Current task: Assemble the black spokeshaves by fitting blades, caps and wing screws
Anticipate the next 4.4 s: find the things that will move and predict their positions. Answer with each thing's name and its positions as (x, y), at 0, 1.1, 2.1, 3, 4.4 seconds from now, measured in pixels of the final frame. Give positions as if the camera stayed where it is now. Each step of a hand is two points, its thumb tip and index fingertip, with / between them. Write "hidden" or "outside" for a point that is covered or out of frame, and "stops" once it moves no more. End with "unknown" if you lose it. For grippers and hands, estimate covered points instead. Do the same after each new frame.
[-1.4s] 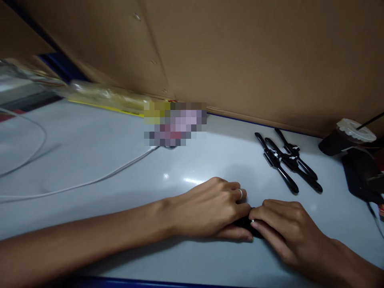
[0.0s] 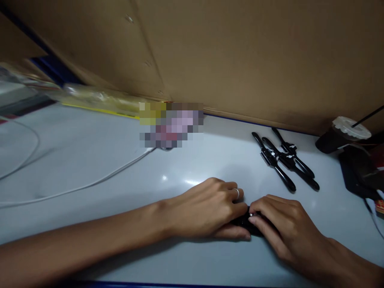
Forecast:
black spokeshave body: (249, 222) (249, 224) (253, 222) (253, 220) (252, 192)
black cap with screw: (250, 218) (251, 220) (266, 183) (265, 180) (244, 166)
left hand: (248, 237)/(235, 217) (249, 237)/(234, 216) (249, 238)/(232, 215) (249, 233)/(231, 214) (245, 198)/(262, 182)
right hand: (256, 216)/(252, 224) (254, 217)/(252, 230) (266, 180)/(272, 190) (271, 173)/(268, 172) (308, 152)/(302, 152)

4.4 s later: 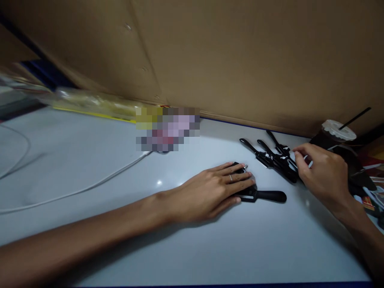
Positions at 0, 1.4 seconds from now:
black spokeshave body: (248, 193) (229, 154)
assembled black spokeshave: (281, 162) (269, 165)
left hand: (241, 198)/(257, 183) (223, 152)/(230, 130)
right hand: (300, 153)/(294, 153) (277, 180)/(281, 184)

